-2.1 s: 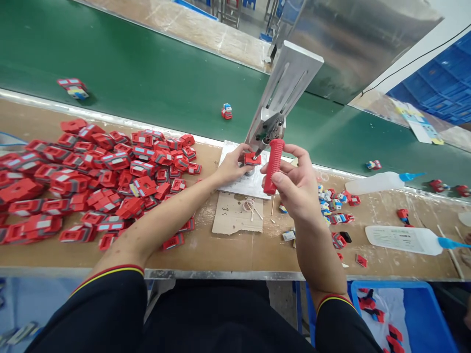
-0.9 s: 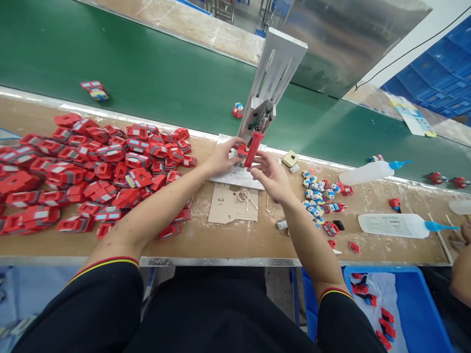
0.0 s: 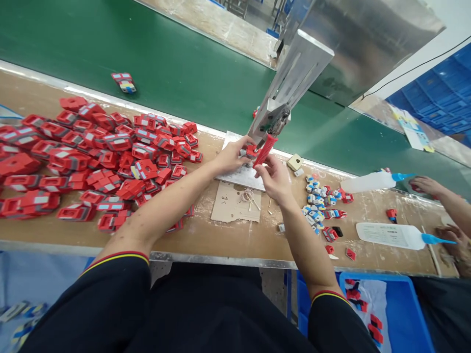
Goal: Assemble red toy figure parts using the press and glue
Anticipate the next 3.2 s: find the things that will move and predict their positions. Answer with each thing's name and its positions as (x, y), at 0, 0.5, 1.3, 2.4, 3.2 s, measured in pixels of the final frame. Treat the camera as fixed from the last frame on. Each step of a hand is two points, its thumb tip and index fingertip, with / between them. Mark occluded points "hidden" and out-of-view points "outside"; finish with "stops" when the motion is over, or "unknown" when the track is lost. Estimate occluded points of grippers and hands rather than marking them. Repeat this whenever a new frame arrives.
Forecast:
red toy torso with waist attached: hidden (285, 199) (261, 252) (252, 245) (256, 246)
left hand: (248, 160)/(254, 147) (231, 166)/(236, 139) (269, 274)/(283, 233) (255, 265)/(260, 223) (263, 266)/(266, 228)
right hand: (251, 163)/(250, 157) (288, 205)/(292, 190) (260, 277)/(267, 232) (255, 263)/(259, 223) (302, 259)/(265, 231)

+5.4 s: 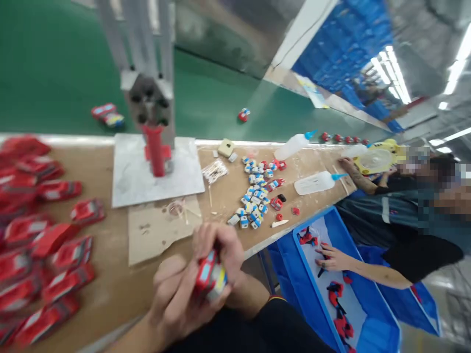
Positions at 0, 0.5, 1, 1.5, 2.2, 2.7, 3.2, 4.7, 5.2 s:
red toy torso with waist attached: (210, 276) (189, 270) (194, 271) (195, 280) (195, 276) (195, 278) (194, 279) (196, 265) (197, 264)
right hand: (211, 229)/(198, 258) (169, 242)/(172, 265) (218, 240)/(199, 259) (212, 248)/(195, 272) (213, 245)/(196, 268) (213, 245)/(198, 267) (213, 246)/(196, 269) (225, 244)/(200, 252) (219, 235)/(206, 249)

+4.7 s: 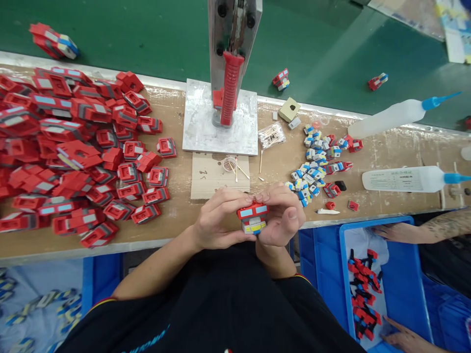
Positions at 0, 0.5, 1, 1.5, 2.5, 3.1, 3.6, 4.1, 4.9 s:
red toy torso with waist attached: (218, 99) (218, 99) (218, 99) (218, 99) (218, 99) (225, 139) (268, 144) (272, 89) hidden
red toy torso with waist attached: (252, 218) (252, 218) (246, 222) (202, 192) (199, 114) (191, 163) (181, 97) (202, 86) (222, 96)
left hand: (259, 243)/(256, 201) (257, 241)/(255, 203) (261, 255)/(250, 205) (222, 221)/(211, 179) (202, 139)/(208, 118) (190, 200)/(209, 160) (193, 145)/(192, 102) (212, 107)/(203, 88) (224, 115)/(227, 96)
right hand: (289, 208)/(259, 207) (281, 198)/(262, 207) (277, 199)/(264, 212) (248, 166)/(240, 160) unknown

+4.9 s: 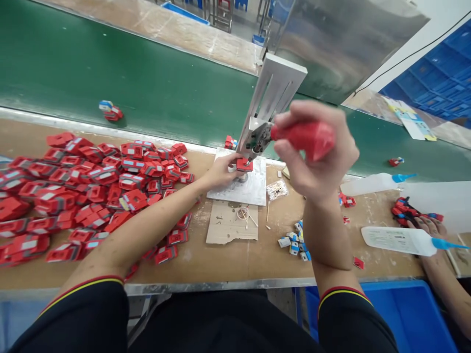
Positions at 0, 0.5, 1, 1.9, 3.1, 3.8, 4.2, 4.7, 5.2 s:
red press lever handle: (303, 137) (274, 182) (263, 180) (252, 174) (254, 178) (253, 170) stops
red toy torso shell: (194, 193) (194, 193) (194, 193) (194, 193) (194, 193) (194, 193) (198, 190) (205, 183) (221, 202)
wooden cotton swab: (252, 220) (252, 220) (252, 220) (252, 220) (252, 220) (252, 220) (248, 217) (247, 208) (252, 209)
left hand: (243, 174)/(246, 162) (244, 173)/(248, 161) (243, 174)/(247, 162) (242, 174)/(247, 163) (244, 173)/(248, 164) (191, 174)/(197, 166) (197, 202)/(197, 196) (209, 193)/(210, 177) (227, 208)/(219, 194)
right hand: (272, 147)/(282, 113) (257, 180)/(255, 169) (277, 181)/(283, 157) (240, 188)/(245, 174) (241, 192)/(243, 180) (276, 219)/(275, 207) (246, 223)/(243, 221) (245, 210)/(242, 212) (255, 210)/(258, 209)

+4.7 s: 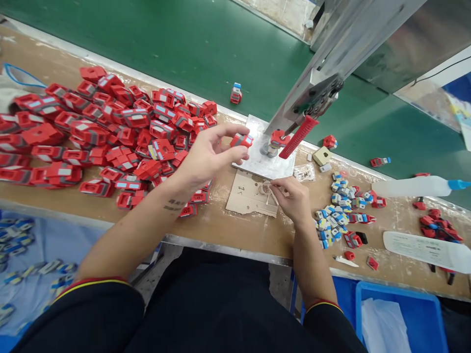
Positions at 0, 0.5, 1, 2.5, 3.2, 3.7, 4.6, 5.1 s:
red toy torso shell: (241, 142) (251, 168) (248, 169) (263, 188) (262, 188) (260, 186) (253, 177) (258, 184)
wooden cotton swab: (270, 184) (276, 186) (283, 185) (280, 185) (280, 185) (283, 185) (272, 186) (281, 185)
left hand: (249, 151)/(250, 135) (260, 173)/(251, 160) (258, 173)/(249, 162) (268, 198)/(265, 184) (266, 198)/(264, 183) (262, 195)/(263, 182) (256, 185)/(256, 173) (262, 190)/(263, 181)
right hand: (270, 184)/(267, 186) (282, 186)/(284, 186) (291, 181)/(296, 185) (290, 184)/(294, 188) (289, 184)/(292, 188) (295, 185)/(299, 188) (275, 186)/(273, 189) (292, 185)/(295, 188)

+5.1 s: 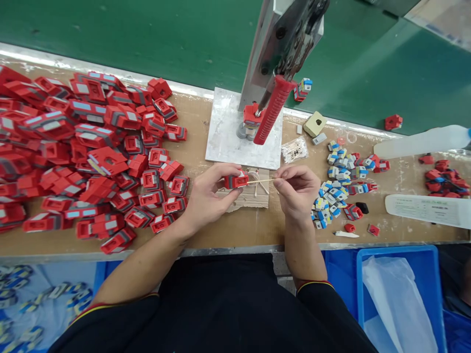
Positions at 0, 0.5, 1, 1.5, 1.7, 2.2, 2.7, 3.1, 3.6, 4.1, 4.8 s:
red toy torso shell: (235, 180) (236, 180) (236, 181) (234, 180) (234, 180) (230, 178) (219, 170) (231, 181) (236, 175) (240, 186) (241, 203)
wooden cotton swab: (261, 180) (253, 183) (252, 184) (255, 181) (255, 180) (281, 173) (270, 186) (270, 186) hidden hidden hidden
grey, yellow and blue toy waist piece: hidden hidden hidden hidden hidden (296, 209) (296, 209) (299, 204) (248, 192) (245, 197) (241, 224)
left hand: (242, 187)/(242, 177) (244, 189)/(241, 179) (242, 189)/(242, 178) (238, 183)/(241, 176) (235, 182)/(243, 177) (235, 184)/(238, 174) (225, 182)/(214, 156) (231, 181)/(232, 158) (226, 173)/(235, 168) (248, 207)/(251, 173) (248, 244)/(242, 189)
right hand: (273, 179)/(279, 179) (262, 182)/(269, 183) (261, 182)/(269, 184) (262, 180)/(269, 185) (263, 180)/(269, 185) (288, 172)/(294, 178) (331, 186)/(332, 176) (292, 206)/(287, 197) (240, 203)/(243, 186) (243, 208)/(256, 198) (246, 242)/(246, 187)

